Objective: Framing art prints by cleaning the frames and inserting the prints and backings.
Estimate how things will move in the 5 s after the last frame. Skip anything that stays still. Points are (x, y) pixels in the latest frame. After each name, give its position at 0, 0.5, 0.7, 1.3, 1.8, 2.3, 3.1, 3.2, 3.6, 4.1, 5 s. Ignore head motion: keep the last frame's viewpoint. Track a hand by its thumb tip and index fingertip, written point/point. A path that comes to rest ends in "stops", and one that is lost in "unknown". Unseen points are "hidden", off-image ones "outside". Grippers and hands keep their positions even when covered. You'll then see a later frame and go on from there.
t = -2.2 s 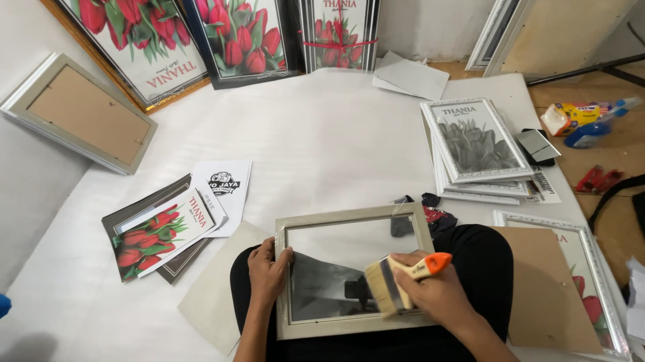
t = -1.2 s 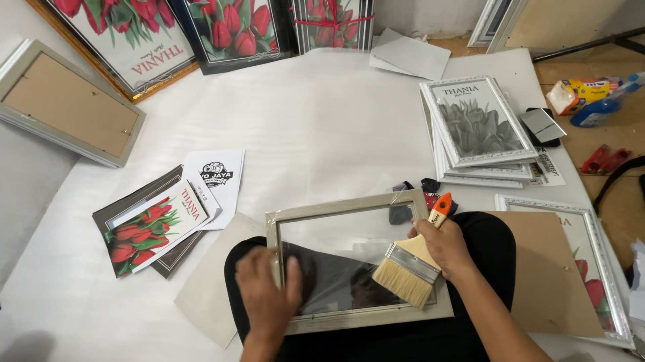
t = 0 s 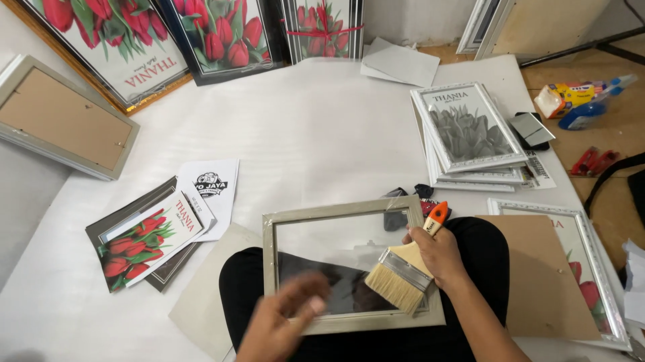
paintbrush with orange-tipped handle: (408, 262) (403, 263) (392, 266) (367, 236) (389, 252) (364, 267) (290, 231) (288, 250) (351, 247) (409, 241) (403, 255)
left hand: (347, 299)/(313, 282) (278, 243)/(272, 273) (277, 243)/(274, 273) (279, 243)/(275, 275) (280, 244)/(276, 276) (279, 245)/(275, 277) (260, 244)/(272, 272) (259, 244)/(272, 269) (273, 243)/(271, 273) (280, 247)/(274, 272) (281, 247)/(275, 270)
right hand: (414, 233)/(408, 244) (410, 228)/(418, 212) (389, 229)/(394, 252) (370, 238)/(370, 231) (393, 260)/(388, 245) (376, 272)/(371, 260) (294, 230)/(295, 222) (291, 247)/(292, 240) (354, 241)/(351, 225) (411, 239)/(410, 226) (412, 252)/(413, 242)

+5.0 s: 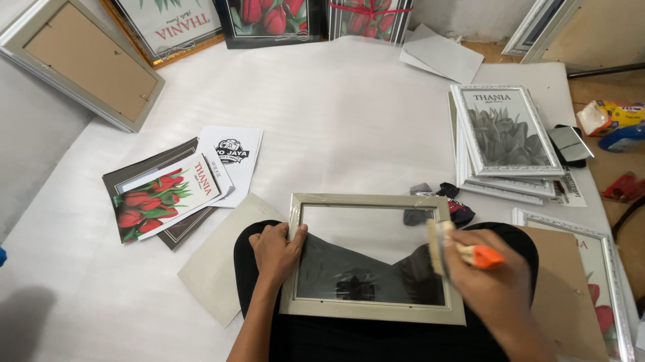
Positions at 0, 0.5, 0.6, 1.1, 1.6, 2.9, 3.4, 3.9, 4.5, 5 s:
paintbrush with orange-tipped handle: (456, 251) (332, 279) (338, 278) (514, 269) (539, 201) hidden (484, 214) stops
dark cloth with red and white print: (441, 204) (441, 204) (441, 204) (441, 204) (441, 204) (456, 180) (541, 276) (473, 250) (376, 241) (364, 229)
right hand: (447, 250)/(450, 239) (322, 290)/(320, 262) (326, 292)/(320, 257) (509, 264)/(502, 245) (563, 205)/(552, 204) (467, 174)/(470, 181) (524, 250)/(529, 232) (442, 250)/(458, 224) (360, 248)/(355, 221) (345, 237)/(334, 218)

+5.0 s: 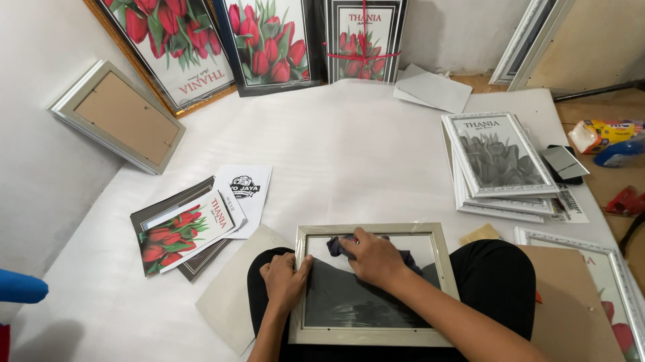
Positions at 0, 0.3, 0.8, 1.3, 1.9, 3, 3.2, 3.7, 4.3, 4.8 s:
dark cloth with red and white print: (365, 253) (349, 274) (346, 251) (334, 292) (362, 309) (409, 297) (437, 307) (368, 298) (421, 253) (357, 253)
right hand: (352, 264)/(340, 246) (342, 286)/(330, 272) (336, 266)/(327, 247) (324, 300)/(315, 277) (352, 313)/(342, 295) (414, 306)/(396, 298) (436, 313)/(424, 306) (356, 312)/(344, 306) (413, 255)/(409, 251) (345, 257)/(345, 246)

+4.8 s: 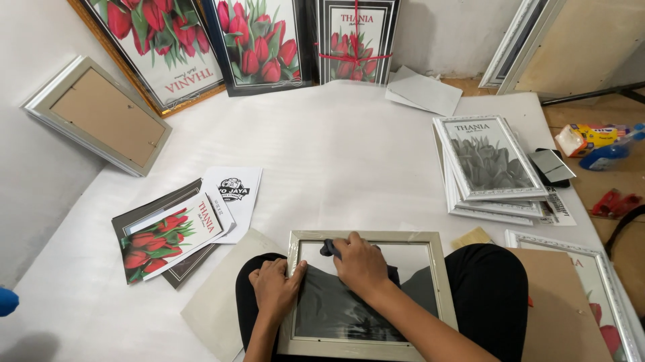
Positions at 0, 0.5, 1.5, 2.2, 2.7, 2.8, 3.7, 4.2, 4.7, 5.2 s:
dark cloth with red and white print: (350, 257) (331, 259) (330, 291) (336, 280) (351, 257) (344, 281) (410, 294) (367, 322) (412, 291) (330, 258)
right hand: (338, 261)/(338, 249) (318, 265)/(322, 259) (326, 305)/(311, 280) (334, 290)/(322, 287) (347, 276)/(339, 258) (346, 300)/(334, 281) (403, 316)/(400, 296) (360, 340)/(365, 337) (399, 294)/(398, 289) (320, 273)/(322, 265)

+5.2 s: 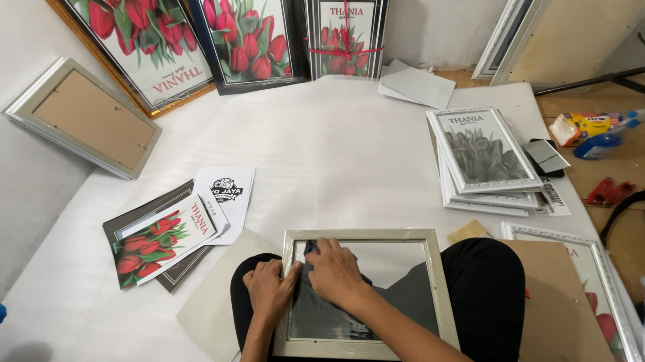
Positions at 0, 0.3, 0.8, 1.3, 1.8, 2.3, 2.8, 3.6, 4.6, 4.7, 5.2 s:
beige picture frame with glass: (363, 291) (364, 292) (365, 291) (364, 291) (363, 291) (364, 290) (367, 292) (363, 294) (355, 280) (353, 274) (350, 278)
dark cloth with red and white print: (324, 257) (331, 293) (341, 319) (333, 292) (329, 308) (328, 297) (385, 308) (395, 307) (407, 268) (399, 269) (391, 265)
left hand: (299, 262)/(290, 282) (293, 258)/(289, 281) (293, 259)/(288, 282) (293, 259)/(289, 280) (293, 260)/(289, 281) (293, 257)/(289, 279) (293, 258)/(290, 282) (395, 322)/(383, 283) (404, 273)/(394, 258) (388, 271)/(382, 258) (380, 271)/(366, 259)
right hand: (315, 273)/(317, 264) (307, 310)/(312, 303) (338, 338)/(314, 317) (323, 304)/(306, 286) (322, 321)/(307, 304) (325, 306)/(311, 286) (385, 268)/(387, 241) (398, 239)/(415, 222) (420, 237)/(410, 231) stops

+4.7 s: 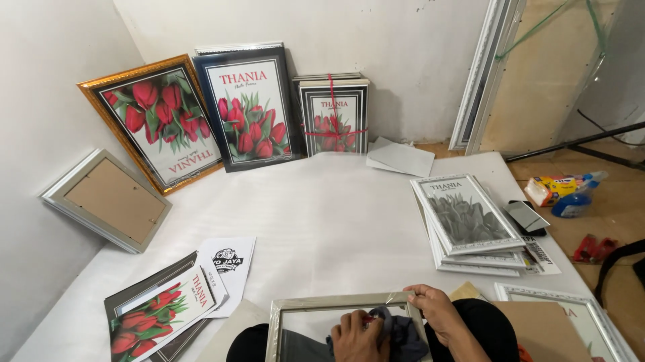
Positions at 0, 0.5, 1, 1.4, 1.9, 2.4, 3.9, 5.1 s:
beige picture frame with glass: (351, 342) (348, 346) (350, 347) (368, 337) (360, 344) (360, 346) (367, 352) (366, 358)
dark cloth with red and white print: (395, 334) (388, 331) (318, 323) (380, 320) (361, 321) (403, 321) (392, 334) (331, 332)
left hand: (385, 336)/(378, 323) (377, 338)/(363, 325) (313, 334)/(304, 322) (375, 339)/(364, 315) (348, 326)/(345, 314) (399, 328)/(392, 315) (288, 290)/(294, 308) (302, 304)/(293, 308)
right hand: (412, 299)/(402, 293) (410, 297)/(401, 292) (412, 298)/(403, 293) (421, 276)/(410, 272) (417, 287)/(407, 283) (414, 285)/(405, 282) (405, 283)/(416, 268) (313, 342)/(309, 329)

